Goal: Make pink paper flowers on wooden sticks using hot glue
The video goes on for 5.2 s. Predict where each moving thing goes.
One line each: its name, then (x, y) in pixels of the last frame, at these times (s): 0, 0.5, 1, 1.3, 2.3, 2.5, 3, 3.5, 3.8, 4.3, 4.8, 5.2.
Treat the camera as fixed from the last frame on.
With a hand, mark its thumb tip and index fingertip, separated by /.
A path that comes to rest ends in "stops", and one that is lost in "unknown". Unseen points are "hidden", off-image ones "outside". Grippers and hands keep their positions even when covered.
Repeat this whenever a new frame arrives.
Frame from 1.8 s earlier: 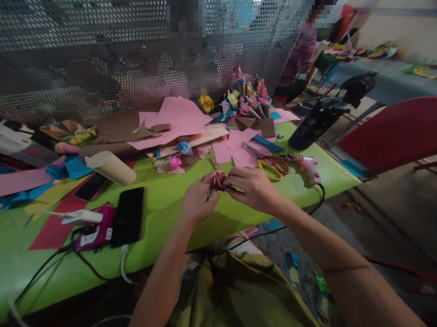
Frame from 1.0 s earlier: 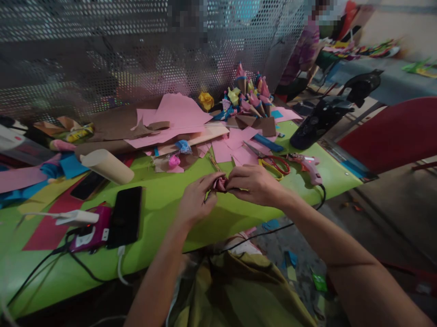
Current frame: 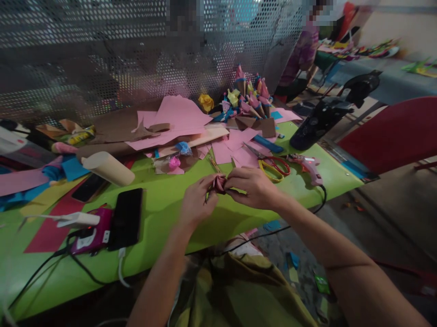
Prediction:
left hand: (214, 192)/(226, 177) (215, 190)/(225, 176) (214, 191)/(225, 176) (214, 192)/(225, 177) (214, 192)/(221, 174) (215, 190)/(216, 176) (213, 186)/(214, 179) (208, 186)/(218, 177) (203, 186)/(213, 181) (210, 188)/(215, 185) (212, 189)/(217, 186) (214, 189)/(218, 188)
right hand: (227, 190)/(224, 193) (226, 191)/(222, 193) (224, 192)/(222, 194) (225, 190)/(223, 195) (225, 192)/(225, 189) (223, 193)/(222, 192) (219, 193)/(220, 174) (220, 190)/(218, 177) (219, 190)/(216, 177) (220, 191)/(218, 178) stops

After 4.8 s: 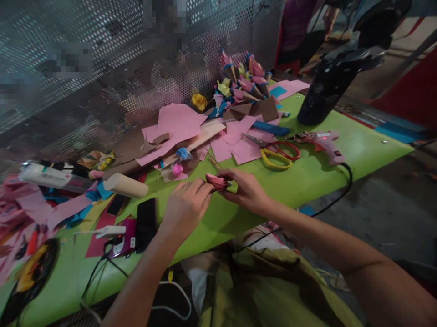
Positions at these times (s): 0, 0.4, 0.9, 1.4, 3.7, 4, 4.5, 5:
pink and brown folded paper flower: (217, 183) (218, 182) (218, 182) (218, 181) (205, 168) (209, 164) (204, 163) (208, 162)
left hand: (208, 192)/(213, 188) (211, 192)/(214, 190) (212, 192)/(215, 189) (214, 194)/(219, 189) (219, 176)/(218, 160) (216, 169)/(210, 167) (212, 168)/(205, 164) (213, 170)/(208, 163)
right hand: (220, 191)/(216, 179) (222, 192)/(217, 179) (223, 192)/(217, 179) (222, 191)/(217, 179) (206, 180)/(202, 169) (208, 165)/(209, 158) (207, 168)/(205, 167) (206, 168)/(212, 169)

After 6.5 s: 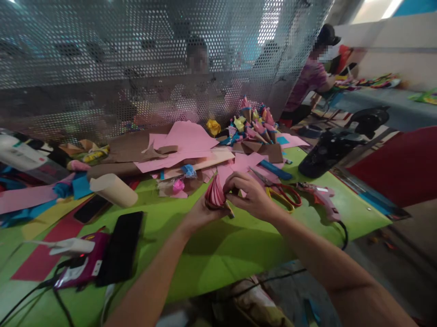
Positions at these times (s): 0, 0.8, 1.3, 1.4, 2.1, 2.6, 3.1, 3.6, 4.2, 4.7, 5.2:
pink and brown folded paper flower: (215, 194) (218, 184) (219, 183) (219, 183) (216, 181) (217, 182) (216, 181) (220, 182) (220, 185) (219, 187) (217, 183)
left hand: (233, 211)/(228, 196) (226, 199)/(220, 185) (226, 198)/(218, 191) (224, 197)/(217, 191) (217, 192)/(210, 187) (219, 193)/(212, 185) (224, 195)/(217, 187) (224, 193)/(221, 184) (228, 199)/(223, 180) (227, 202)/(224, 185) (221, 194)/(219, 181)
right hand: (227, 193)/(225, 197) (225, 184)/(225, 184) (225, 186)/(224, 184) (225, 184)/(226, 181) (225, 186)/(221, 185) (224, 188)/(223, 190) (225, 186)/(224, 187) (226, 184)/(223, 173) (223, 187)/(228, 190) (227, 190)/(228, 194) (226, 182)/(225, 180)

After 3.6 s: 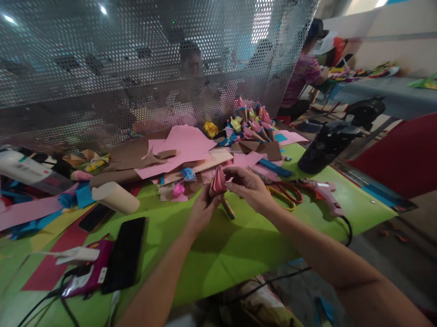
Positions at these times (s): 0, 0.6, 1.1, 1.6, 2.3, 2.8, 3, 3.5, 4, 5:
pink and brown folded paper flower: (218, 183) (218, 187) (218, 189) (215, 185) (219, 196) (210, 186) (213, 183) (215, 183) (209, 187) (201, 190)
left hand: (223, 194)/(220, 186) (227, 200)/(222, 181) (226, 203)/(222, 186) (220, 196)/(218, 183) (216, 201)/(217, 187) (220, 197)/(216, 181) (214, 193)/(215, 183) (214, 192)/(215, 187) (201, 183)/(214, 188) (193, 181)/(203, 184)
right hand: (224, 185)/(221, 175) (221, 189)/(226, 192) (223, 192)/(227, 195) (224, 183)/(223, 181) (226, 190)/(220, 190) (226, 185)/(220, 182) (223, 185)/(223, 185) (224, 188)/(223, 191) (223, 186)/(223, 189) (224, 183)/(222, 184)

